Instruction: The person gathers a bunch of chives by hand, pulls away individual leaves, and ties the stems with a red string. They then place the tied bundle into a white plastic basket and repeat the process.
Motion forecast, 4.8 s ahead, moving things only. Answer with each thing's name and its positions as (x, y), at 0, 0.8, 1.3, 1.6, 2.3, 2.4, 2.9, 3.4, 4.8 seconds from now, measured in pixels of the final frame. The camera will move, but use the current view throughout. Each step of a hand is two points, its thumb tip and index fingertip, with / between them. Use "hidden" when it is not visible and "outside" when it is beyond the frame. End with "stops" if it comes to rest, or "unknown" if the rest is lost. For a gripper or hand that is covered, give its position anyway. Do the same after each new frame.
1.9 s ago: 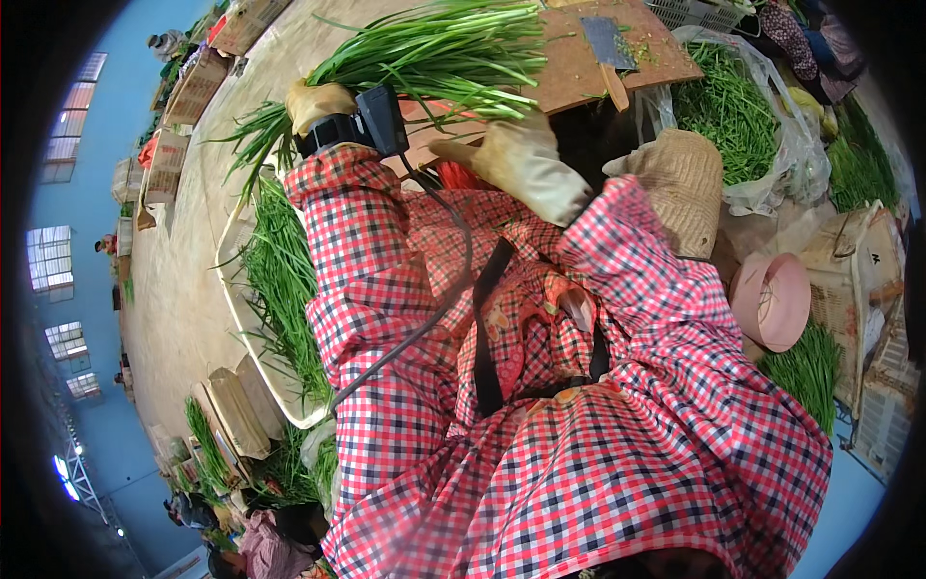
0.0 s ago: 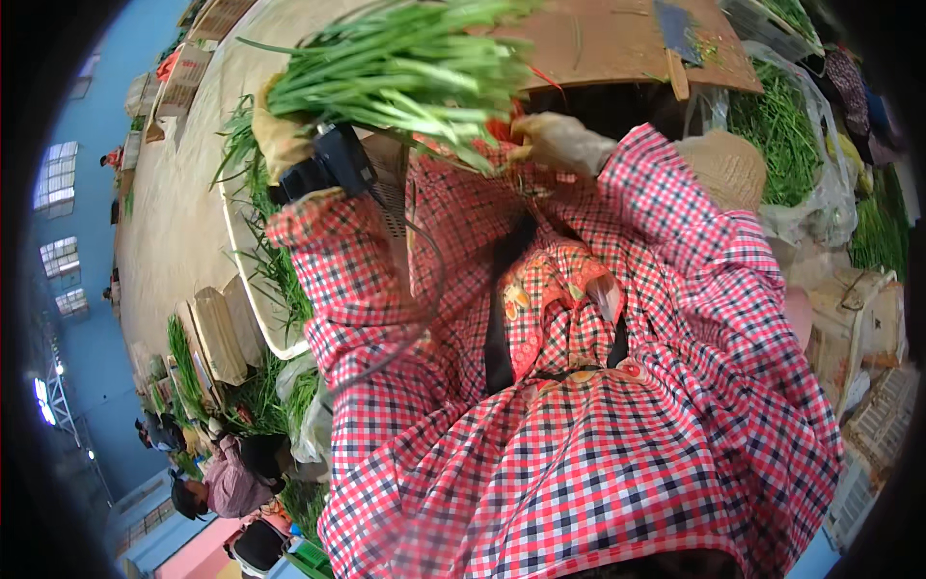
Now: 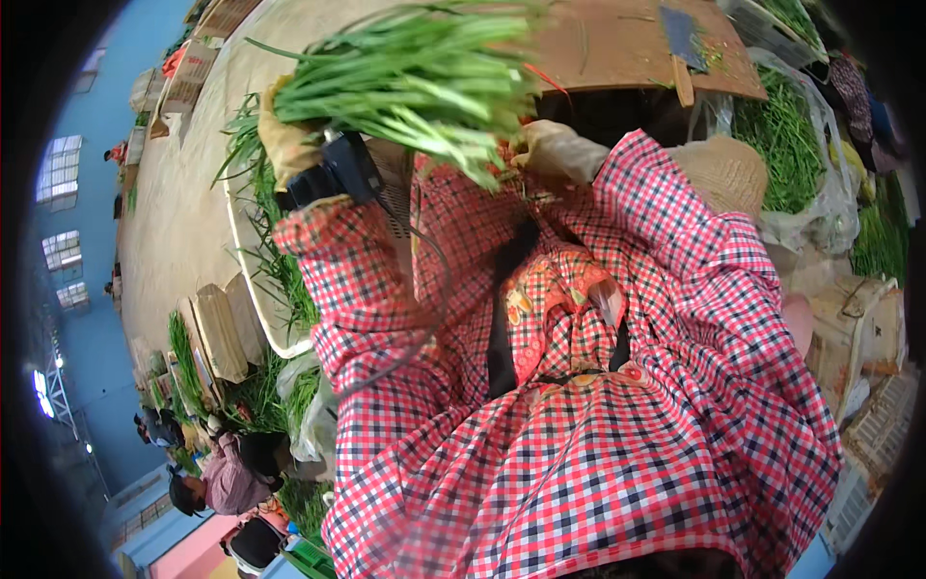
bunch of green chives: (394, 84) (422, 167) (413, 185) (413, 189) (395, 178) (395, 178) (387, 187) (405, 214) (382, 254)
left hand: (280, 89)/(290, 79) (315, 161)/(322, 154) (309, 183)/(317, 164) (290, 200)/(291, 210) (258, 193)/(267, 190) (260, 192)/(267, 189) (251, 206)/(261, 205) (243, 215)/(247, 216) (218, 252)/(222, 270)
right hand: (512, 166)/(513, 152) (533, 150)/(492, 162) (523, 213)/(518, 193) (502, 270)/(474, 236) (575, 233)/(572, 209) (537, 196)/(546, 159) (535, 190)/(535, 173) (550, 217)/(517, 158) (591, 176)/(577, 162)

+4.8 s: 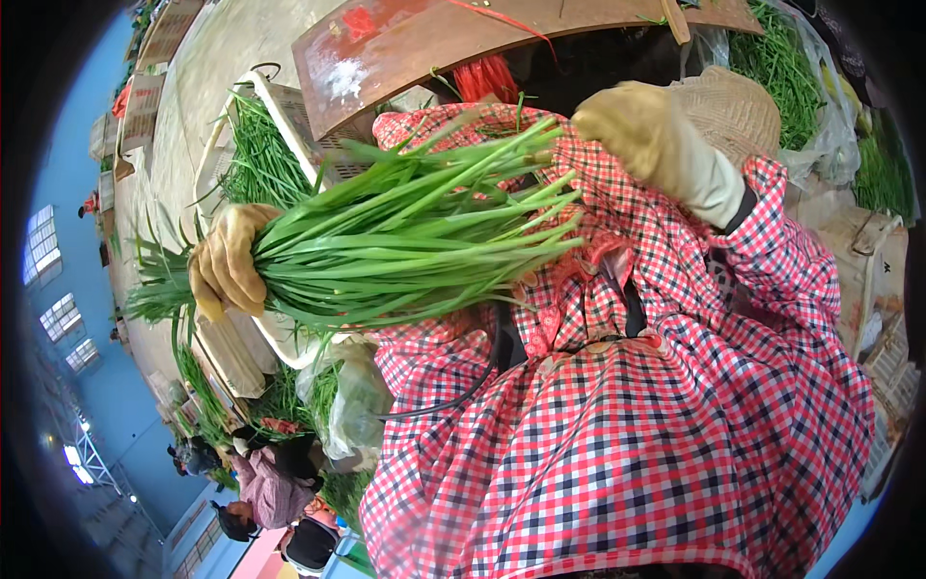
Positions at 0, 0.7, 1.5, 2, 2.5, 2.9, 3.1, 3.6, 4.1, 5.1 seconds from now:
bunch of green chives: (369, 253) (369, 259) (366, 248) (353, 228) (355, 170) (373, 125) (375, 110) (378, 109) (381, 78) (369, 52)
left hand: (202, 297)/(210, 313) (197, 349)/(219, 361) (199, 358)/(222, 356) (191, 310)/(211, 310) (180, 197)/(196, 193) (225, 107)/(243, 96) (241, 94)/(258, 84) (255, 91)/(269, 82) (252, 77)/(262, 68) (313, 84)/(295, 76)
right hand: (580, 136)/(561, 122) (527, 220)/(502, 166) (553, 187)/(545, 128) (486, 177)/(475, 104) (590, 92)/(589, 61) (517, 121)/(498, 89) (575, 103)/(570, 96) (519, 78)/(510, 47) (631, 45)/(621, 27) (599, 24)/(612, 34)

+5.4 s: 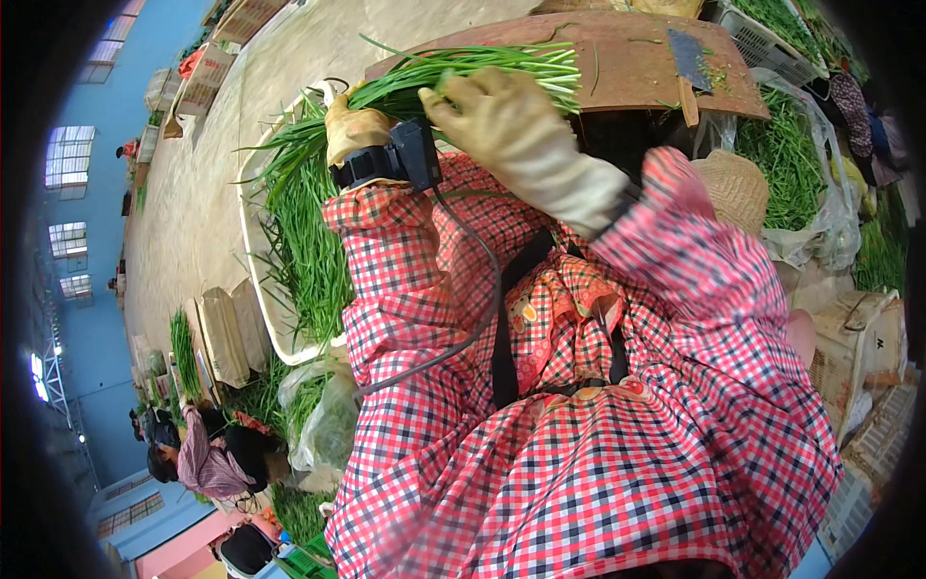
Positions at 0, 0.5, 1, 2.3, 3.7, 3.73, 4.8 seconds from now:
bunch of green chives: (412, 84) (438, 87) (429, 86) (420, 162) (416, 271) (414, 258) (381, 208)
left hand: (384, 110)/(364, 97) (374, 100)/(367, 87) (303, 73)/(319, 73) (259, 139)/(274, 140) (243, 235)/(261, 245) (244, 221)/(261, 230) (266, 182)/(279, 162)
right hand: (479, 118)/(450, 98) (627, 164)/(630, 154) (592, 109)/(556, 103) (632, 205)/(627, 197) (500, 334)/(474, 260) (493, 322)/(475, 250) (455, 263)/(439, 201)

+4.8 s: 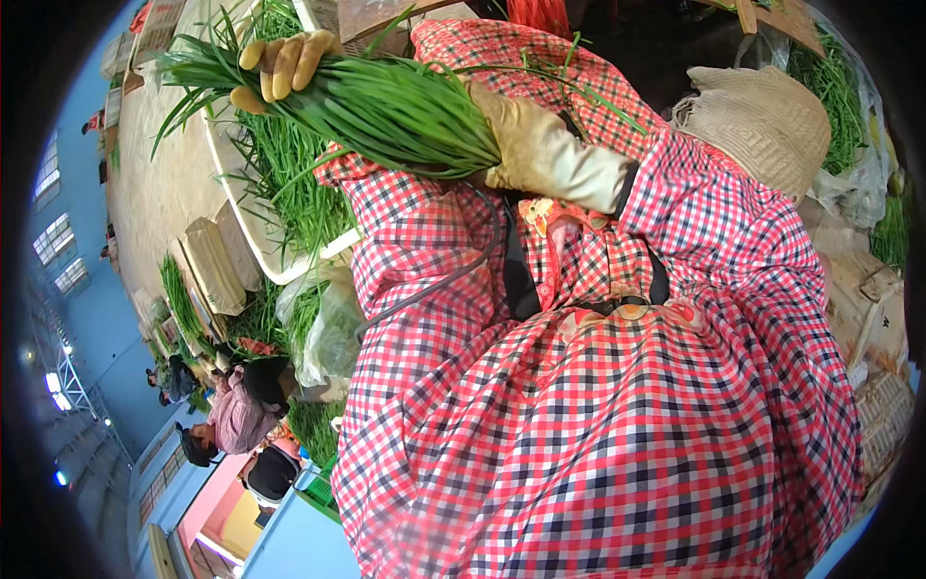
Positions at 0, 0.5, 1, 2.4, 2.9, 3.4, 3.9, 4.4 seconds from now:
bunch of green chives: (369, 109) (344, 85) outside hidden outside outside outside hidden
left hand: (225, 106)/(235, 80) (203, 120)/(196, 94) (235, 23)/outside (658, 22)/(643, 10) outside outside outside outside
right hand: (462, 166)/(441, 94) (461, 120)/(435, 69) (721, 45)/outside unknown

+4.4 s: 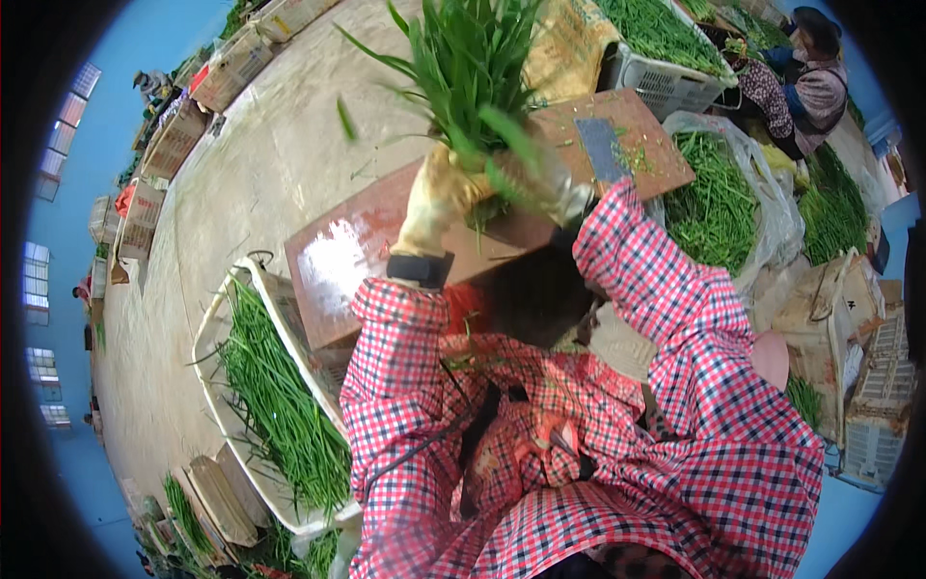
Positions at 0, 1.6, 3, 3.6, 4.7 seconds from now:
bunch of green chives: (475, 101) (508, 100) (308, 416) (332, 337) (368, 322)
left hand: (492, 169)/(485, 138) (446, 166)/(440, 135) (252, 461)/(294, 404) (290, 355)/(321, 319) (454, 356)/(444, 337)
right hand: (460, 157)/(461, 114) (499, 71)/(487, 63) (111, 389)/(111, 347) (243, 249)/(240, 225) (278, 273)/(283, 270)

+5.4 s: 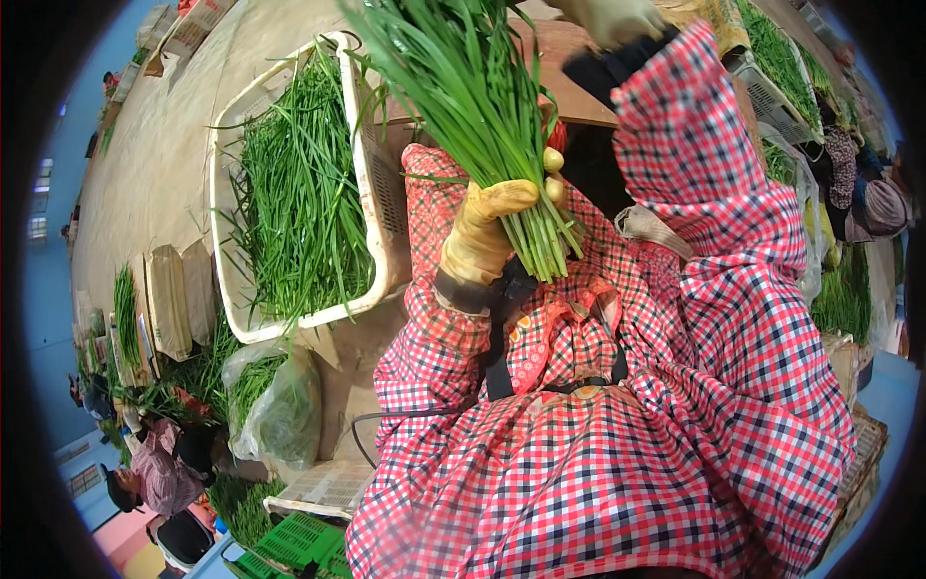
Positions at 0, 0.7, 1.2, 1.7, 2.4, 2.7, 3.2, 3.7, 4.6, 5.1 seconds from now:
bunch of green chives: (470, 109) (469, 61) (518, 63) (652, 72) (656, 31) (651, 46) (631, 2) outside (568, 10) (603, 42)
left hand: (523, 184)/(543, 148) (553, 98)/(567, 85) (500, 40)/(548, 31) (467, 29)/(464, 19) outside outside (671, 147)/(660, 107) (650, 114)/(636, 96) (563, 104)/(584, 94) (604, 146)/(602, 131)
right hand: outside (565, 159)/(584, 65) (622, 136)/(619, 64) (808, 166)/(776, 98) (734, 143)/(758, 92) (716, 151)/(743, 97) (668, 119)/(706, 77) (596, 150)/(624, 102) outside unknown

